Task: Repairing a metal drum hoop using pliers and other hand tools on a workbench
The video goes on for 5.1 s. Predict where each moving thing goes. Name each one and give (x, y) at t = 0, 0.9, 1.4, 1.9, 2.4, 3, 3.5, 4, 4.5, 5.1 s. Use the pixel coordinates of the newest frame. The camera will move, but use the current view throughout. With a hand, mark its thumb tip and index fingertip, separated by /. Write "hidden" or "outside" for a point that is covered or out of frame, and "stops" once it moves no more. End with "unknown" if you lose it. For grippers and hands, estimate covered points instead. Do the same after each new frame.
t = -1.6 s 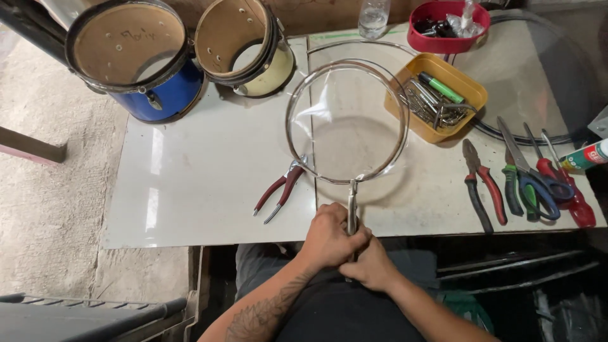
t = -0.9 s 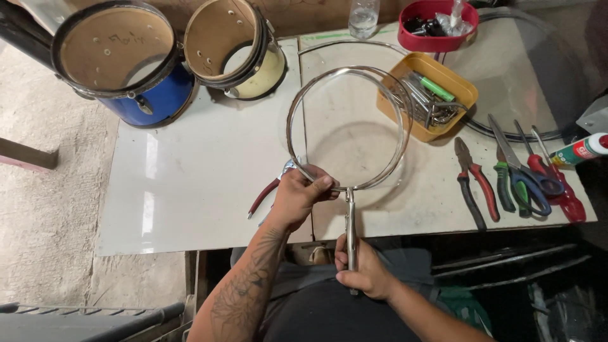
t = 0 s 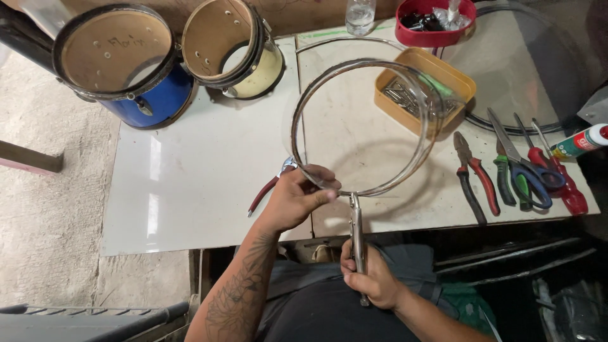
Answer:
metal drum hoop with clear film: (366, 127) (377, 110) (378, 99) (379, 99) (371, 106) (377, 106) (377, 107) (379, 109) (384, 109) (382, 113)
silver locking pliers: (358, 247) (376, 235) (379, 238) (376, 241) (371, 244) (369, 252) (369, 256) (371, 257) (371, 249) (365, 253)
dark red-handled pliers: (274, 185) (276, 179) (315, 194) (318, 195) (319, 197) (318, 200) (317, 202) (319, 202) (329, 198) (326, 202)
left hand: (334, 193)/(332, 182) (285, 198)/(276, 208) (304, 216)/(321, 201) (310, 210)/(328, 196) (310, 213)/(327, 204) (315, 210)/(317, 208) (312, 207)/(328, 182) (311, 212)/(319, 203) (329, 213)/(332, 180) (316, 217)/(325, 205)
right hand: (346, 277)/(348, 265) (364, 269)/(364, 254) (366, 274)/(367, 262) (365, 276)/(365, 264) (361, 279)/(356, 264) (358, 288)/(354, 270) (359, 294)/(357, 276) (358, 292)/(358, 277) (357, 280)/(353, 267) (349, 285)/(352, 273)

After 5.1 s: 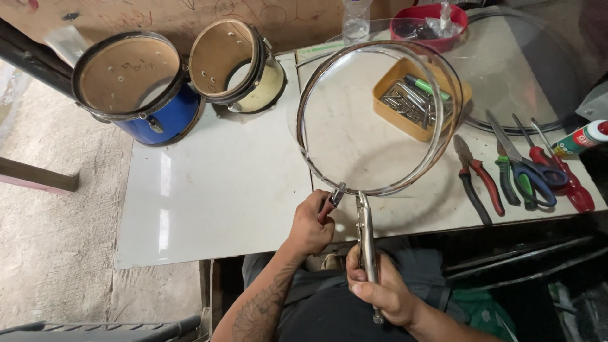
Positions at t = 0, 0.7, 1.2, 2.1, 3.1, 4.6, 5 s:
dark red-handled pliers: (329, 206) (333, 207) (337, 204) (339, 209) (343, 213) (328, 209) (329, 211)
left hand: (320, 222)/(328, 210) (327, 222)/(337, 204) (334, 213)/(338, 187) (336, 222)/(344, 199) (340, 232)/(347, 205) (322, 231)/(328, 225) (320, 233)/(333, 204)
right hand: (353, 286)/(356, 275) (352, 284)/(355, 272) (349, 279)/(355, 271) (349, 276)/(358, 267) (354, 271)/(364, 262) stops

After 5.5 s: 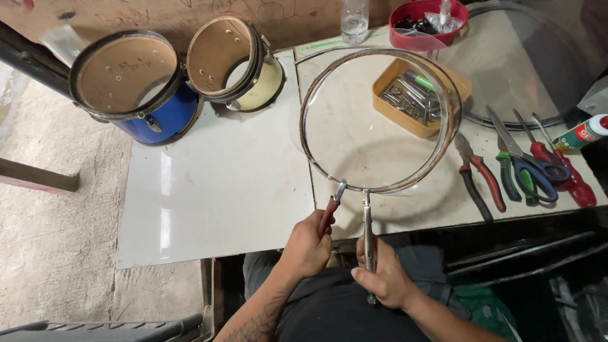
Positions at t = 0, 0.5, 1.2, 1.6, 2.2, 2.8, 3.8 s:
metal drum hoop with clear film: (380, 121) (363, 124) (347, 125) (349, 124) (357, 124) (348, 124) (353, 124)
silver locking pliers: (368, 246) (378, 255) (385, 260) (377, 259) stops
left hand: (322, 236)/(332, 226) (318, 225)/(330, 201) (316, 221)/(322, 208) (316, 214)/(326, 194) (317, 215)/(324, 205) (323, 208)/(322, 183) (333, 212)/(330, 203)
right hand: (354, 271)/(364, 263) (372, 286)/(365, 273) (385, 293)/(375, 280) (376, 294)/(369, 280) (377, 299)/(368, 279) (372, 300)/(365, 283) (370, 295)/(367, 281)

